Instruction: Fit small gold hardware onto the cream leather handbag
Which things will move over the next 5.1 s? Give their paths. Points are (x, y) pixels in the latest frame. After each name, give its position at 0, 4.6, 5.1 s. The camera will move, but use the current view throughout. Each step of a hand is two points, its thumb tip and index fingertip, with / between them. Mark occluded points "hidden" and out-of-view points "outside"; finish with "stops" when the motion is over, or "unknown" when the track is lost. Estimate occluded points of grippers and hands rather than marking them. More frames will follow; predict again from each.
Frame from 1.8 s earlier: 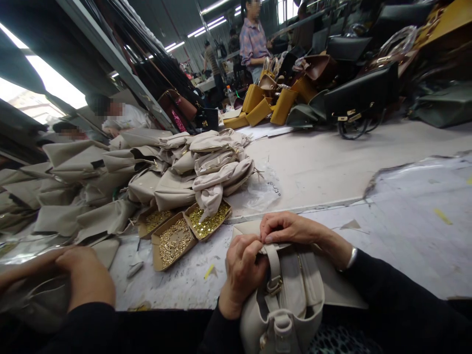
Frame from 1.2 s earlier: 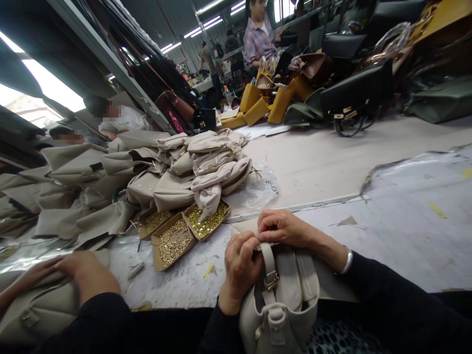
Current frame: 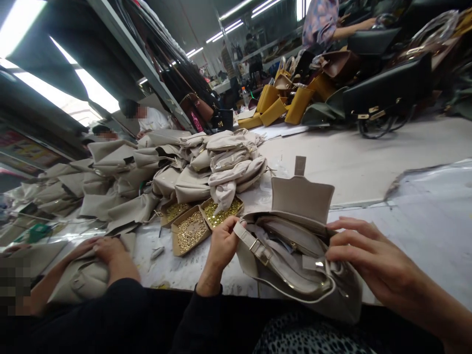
cream leather handbag: (192, 184) (177, 195) (259, 258)
left hand: (244, 222)/(243, 230) (179, 228)/(184, 218) (233, 279)/(242, 259)
right hand: (349, 253)/(330, 259) (264, 218)/(260, 213) (263, 203)/(260, 168)

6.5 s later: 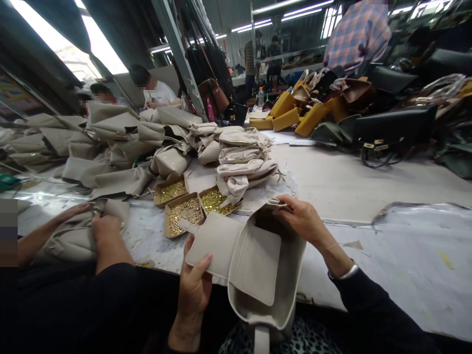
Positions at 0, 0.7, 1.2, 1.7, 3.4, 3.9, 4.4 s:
cream leather handbag: (262, 270) (268, 276) (273, 274) (265, 264) (275, 283) (267, 277) (271, 284)
cream zippered lining pouch: (245, 175) (245, 175) (245, 175) (239, 179) (332, 238) (287, 260) (308, 254)
left hand: (206, 248)/(194, 232) (228, 235)/(227, 243) (252, 219)/(254, 205) (253, 222)/(254, 214) (258, 227)/(256, 234) (243, 214)/(241, 220) (249, 218)/(246, 231)
right hand: (277, 212)/(272, 206) (263, 213)/(253, 200) (259, 216)/(250, 203) (253, 189)/(245, 183) (372, 259)/(370, 251) (309, 282)/(310, 288) (323, 280)/(322, 275)

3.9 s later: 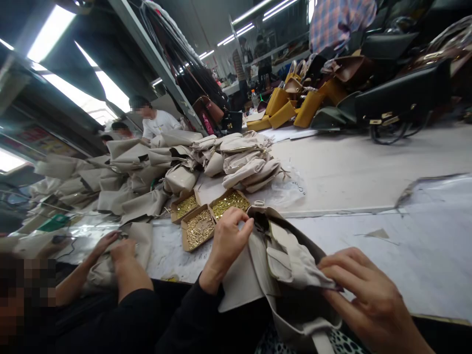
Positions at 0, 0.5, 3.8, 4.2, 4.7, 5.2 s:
cream leather handbag: (280, 280) (284, 287) (256, 280) (254, 278) (264, 283) (268, 285)
cream zippered lining pouch: (295, 261) (313, 253) (274, 256) (262, 264) (269, 276) (278, 275)
left hand: (248, 219)/(246, 225) (253, 223)/(253, 235) (234, 275)/(239, 265) (240, 278)/(247, 253) (236, 277)/(246, 282) (252, 299)/(255, 304)
right hand: (322, 281)/(324, 288) (332, 278)/(331, 273) (286, 279)/(287, 286) (284, 295)/(277, 298) (287, 261)/(275, 256) (295, 259)/(286, 267)

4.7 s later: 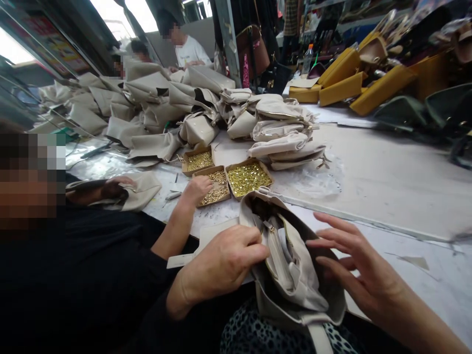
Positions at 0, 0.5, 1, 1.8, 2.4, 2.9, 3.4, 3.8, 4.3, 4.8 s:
cream leather handbag: (288, 270) (289, 273) (295, 278) (295, 279) (300, 288) (299, 283) (284, 274) (284, 258) (283, 255) (288, 263)
cream zippered lining pouch: (294, 265) (304, 268) (307, 270) (310, 282) (315, 288) (315, 283) (294, 278) (287, 265) (286, 261) (293, 266)
left hand: (256, 253)/(264, 261) (269, 281)/(271, 287) (275, 280)/(275, 287) (295, 310)/(295, 291) (248, 249)/(244, 257) (267, 214)/(270, 212) (268, 215)/(274, 216) (269, 220)/(272, 223) (263, 219)/(268, 219) (261, 214)/(268, 214)
right hand: (325, 260)/(313, 249) (330, 259)/(317, 263) (328, 248)/(311, 248) (270, 213)/(267, 216) (276, 216)/(269, 219) (286, 217)/(278, 222) (275, 244)/(277, 249) (281, 186)/(277, 188) (257, 181)/(255, 185) (259, 173)/(255, 174)

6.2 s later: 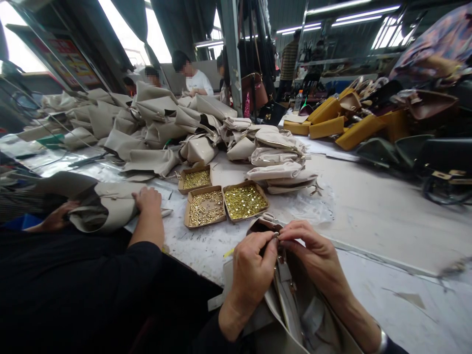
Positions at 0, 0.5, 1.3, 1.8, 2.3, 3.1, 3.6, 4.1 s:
cream leather handbag: (295, 300) (294, 299) (292, 296) (282, 294) (285, 304) (288, 304) (289, 305) (296, 306)
cream zippered lining pouch: (302, 305) (301, 302) (301, 301) (292, 294) (307, 307) (309, 308) (308, 308) (320, 311)
left hand: (272, 240)/(279, 238) (274, 241)/(281, 238) (275, 246)/(286, 242) (253, 235)/(255, 219) (263, 226)/(272, 213) (285, 219)/(284, 214) (277, 212)/(271, 216) (283, 214)/(277, 222)
right hand: (284, 241)/(282, 242) (285, 241)/(284, 241) (285, 239)/(287, 237) (282, 245)/(276, 245) (290, 233)/(288, 234) (303, 231)/(298, 233) (278, 230)/(280, 238) (295, 227)/(286, 229)

